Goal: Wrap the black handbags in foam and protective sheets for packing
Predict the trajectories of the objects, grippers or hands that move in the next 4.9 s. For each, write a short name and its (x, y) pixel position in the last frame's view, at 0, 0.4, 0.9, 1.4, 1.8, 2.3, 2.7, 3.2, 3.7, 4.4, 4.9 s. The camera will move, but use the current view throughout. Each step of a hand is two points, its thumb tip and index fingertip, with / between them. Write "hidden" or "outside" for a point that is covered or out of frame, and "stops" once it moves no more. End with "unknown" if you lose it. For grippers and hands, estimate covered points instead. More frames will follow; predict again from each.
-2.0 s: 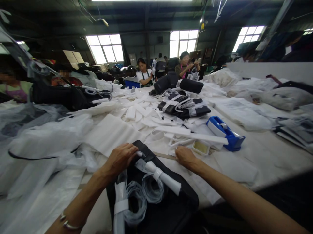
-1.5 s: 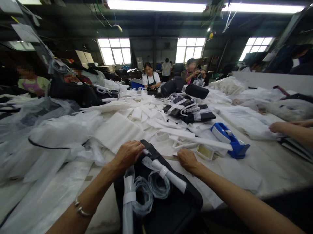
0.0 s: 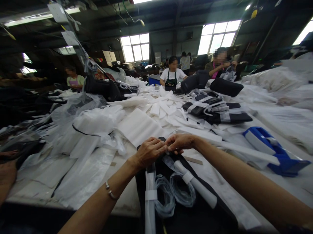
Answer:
black handbag with wrapped straps: (179, 195) (181, 199) (180, 196) (179, 195) (179, 195) (178, 195) (178, 195) (177, 196) (176, 195) (176, 199) (176, 180)
small white foam strip: (167, 149) (170, 151) (166, 152) (167, 148) (168, 148) (168, 151) (167, 149) (166, 146) (157, 150) (167, 156) (168, 153)
left hand: (166, 150)/(166, 150) (168, 155)/(171, 153) (166, 151)/(167, 150) (160, 154)/(166, 152) (165, 153)/(169, 152) (167, 151)/(167, 151) (167, 150)/(170, 149) (167, 142)/(165, 147) (166, 151)/(166, 154) (170, 155)/(167, 154) (166, 152)/(166, 147)
right hand: (170, 152)/(167, 150) (174, 157)/(170, 154) (165, 155)/(167, 155) (165, 154)/(167, 155) (166, 153)/(164, 150) (169, 151)/(168, 151) (169, 155)/(166, 155) (167, 151)/(165, 153) (169, 151)/(167, 154) (168, 157)/(171, 152) (291, 140)/(289, 141)

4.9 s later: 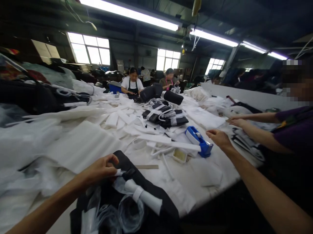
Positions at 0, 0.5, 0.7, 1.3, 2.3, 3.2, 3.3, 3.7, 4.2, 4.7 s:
black handbag with wrapped straps: (126, 203) (126, 198) (126, 198) (123, 213) (124, 232) (125, 227) (125, 224) stops
left hand: (116, 171)/(117, 166) (116, 170)/(116, 166) (117, 170)/(116, 166) (115, 173)/(115, 166) (118, 178)/(116, 168) (112, 172)/(115, 162) (113, 170)/(114, 161) (112, 170)/(113, 160) (111, 175)/(113, 165) (113, 173)/(116, 166)
right hand: (203, 134)/(202, 135) (208, 143)/(209, 144) (208, 143)/(208, 143) (207, 151)/(209, 153) (118, 176)/(124, 172) (113, 175)/(111, 175) (113, 173)/(112, 175) (112, 172)/(110, 174) (117, 177)/(114, 165) (116, 172)/(119, 169)

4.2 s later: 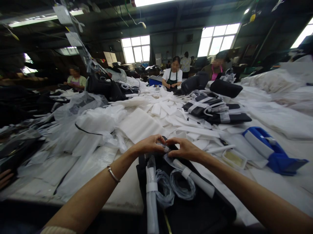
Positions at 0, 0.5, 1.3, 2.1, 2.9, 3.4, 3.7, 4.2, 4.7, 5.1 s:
black handbag with wrapped straps: (179, 192) (179, 192) (180, 195) (181, 197) (178, 179) (177, 173) (178, 172) (178, 174) (178, 175) (182, 197)
small white foam strip: (166, 149) (167, 148) (167, 152) (169, 156) (172, 155) stops
left hand: (166, 151)/(165, 144) (167, 150)/(167, 146) (168, 153)/(167, 148) (169, 156)/(170, 156) (174, 155)/(171, 155) stops
right hand: (170, 155)/(166, 145) (168, 151)/(169, 149) (169, 154)/(170, 153) (171, 158)/(170, 152) (174, 159)/(173, 154) (223, 136)/(219, 134) (304, 148)/(302, 151) (306, 152)/(303, 155) (279, 154)/(276, 155) (180, 149)/(181, 142)

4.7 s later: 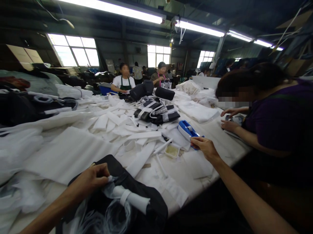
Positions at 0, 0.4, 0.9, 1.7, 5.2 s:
black handbag with wrapped straps: (116, 203) outside outside (116, 231) (117, 185)
left hand: (109, 179)/(105, 180) (108, 181)/(104, 179) (108, 182)/(105, 178) (106, 180)/(109, 165) (100, 168)/(110, 158)
right hand: (190, 139)/(191, 141) (112, 171)/(118, 160) (106, 180)/(115, 174) (108, 175)/(107, 176) (107, 169)/(111, 165)

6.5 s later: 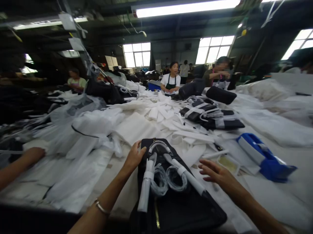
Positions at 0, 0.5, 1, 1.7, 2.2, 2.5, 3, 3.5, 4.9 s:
black handbag with wrapped straps: (174, 187) (171, 206) (164, 223) (170, 215) (167, 167) (166, 162) (166, 155) (163, 155) (164, 181)
left hand: (147, 147)/(144, 142) (146, 165)/(143, 155) (149, 156)/(145, 146) (145, 165)/(145, 159) (150, 152)/(147, 148) (142, 190)/(139, 163) (147, 170)/(143, 153) (140, 170)/(143, 168) (144, 172)/(144, 176)
right hand: (202, 164)/(198, 161) (199, 194)/(193, 192) (199, 191)/(196, 185) (190, 183)/(183, 170) (184, 156)/(183, 152) (203, 195)/(198, 173) (187, 181)/(187, 170) (170, 180)/(162, 167) (182, 172)/(180, 169)

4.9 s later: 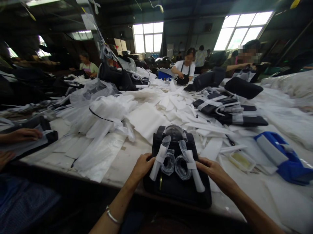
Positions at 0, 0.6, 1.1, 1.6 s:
black handbag with wrapped straps: (176, 166) (176, 166) (186, 155) (180, 151)
left hand: (156, 156)/(156, 160) (156, 154)/(155, 156) (154, 155)/(157, 145) (154, 163)/(153, 153)
right hand: (195, 161)/(191, 158) (192, 162)/(190, 157) (202, 149)/(199, 148) (202, 139)/(193, 142)

